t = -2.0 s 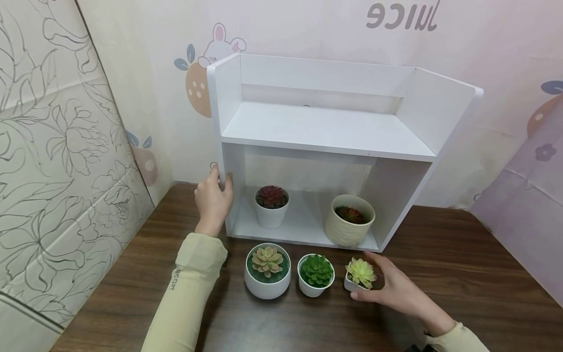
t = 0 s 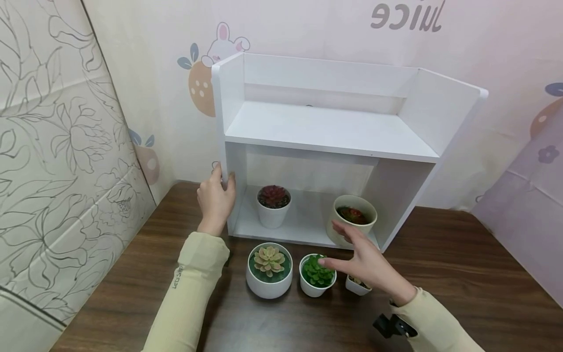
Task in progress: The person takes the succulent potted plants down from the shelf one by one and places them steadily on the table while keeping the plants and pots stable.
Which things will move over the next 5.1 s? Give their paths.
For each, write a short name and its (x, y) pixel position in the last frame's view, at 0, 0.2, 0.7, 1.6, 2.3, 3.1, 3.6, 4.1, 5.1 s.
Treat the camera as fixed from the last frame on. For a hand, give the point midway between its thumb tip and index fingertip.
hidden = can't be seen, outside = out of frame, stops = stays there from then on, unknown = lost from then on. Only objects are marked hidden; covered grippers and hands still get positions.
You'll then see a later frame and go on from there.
right hand: (335, 241) (334, 238) (329, 233) (322, 227) (318, 223) (312, 218) (309, 216) (306, 214) (297, 209)

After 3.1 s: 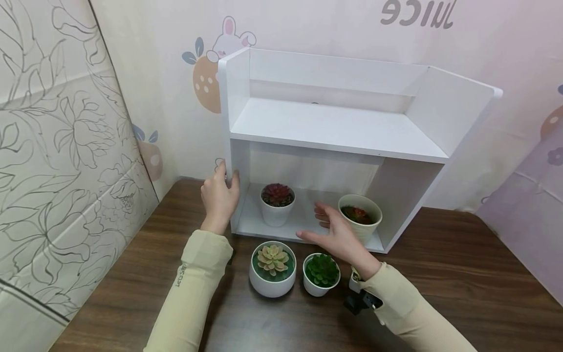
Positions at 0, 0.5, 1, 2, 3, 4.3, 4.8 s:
right hand: (317, 218) (314, 215) (311, 214) (302, 208) (298, 200) (288, 194) (284, 199)

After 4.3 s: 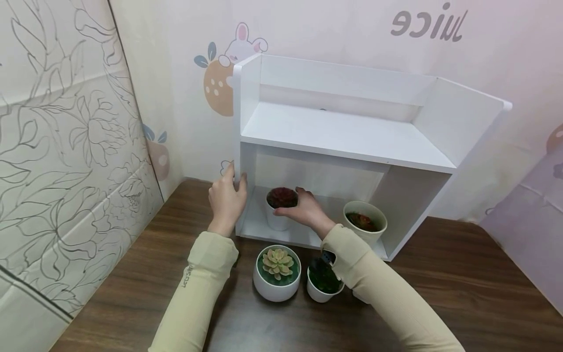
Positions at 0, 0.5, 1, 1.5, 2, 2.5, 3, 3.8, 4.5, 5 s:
red succulent in white round pot: (281, 207) (280, 207) (280, 207) (280, 208) (282, 208) (283, 208) (285, 208) (286, 209) (289, 213) (291, 215)

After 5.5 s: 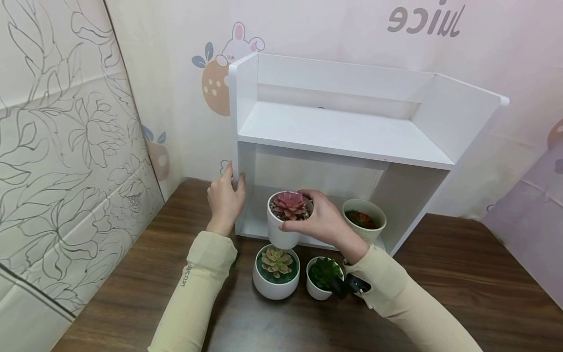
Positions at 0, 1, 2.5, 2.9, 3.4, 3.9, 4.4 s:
red succulent in white round pot: (289, 217) (289, 225) (295, 239) (295, 246) (299, 253) (301, 261) (303, 270)
right hand: (297, 209) (299, 217) (304, 231) (304, 238) (307, 246) (308, 256) (309, 265)

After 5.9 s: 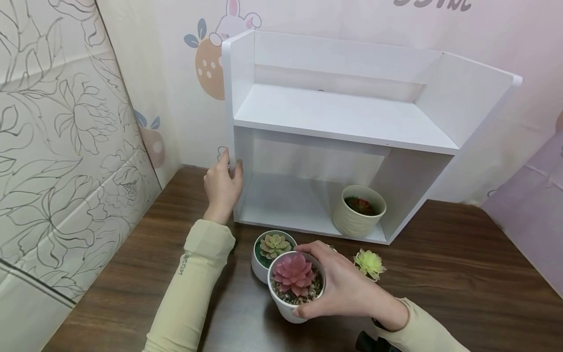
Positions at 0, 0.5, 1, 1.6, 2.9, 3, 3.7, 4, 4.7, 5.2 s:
right hand: (304, 281) (301, 286) (297, 290) (297, 290) (320, 245) (325, 237) (340, 222) (343, 221) (350, 216) unknown

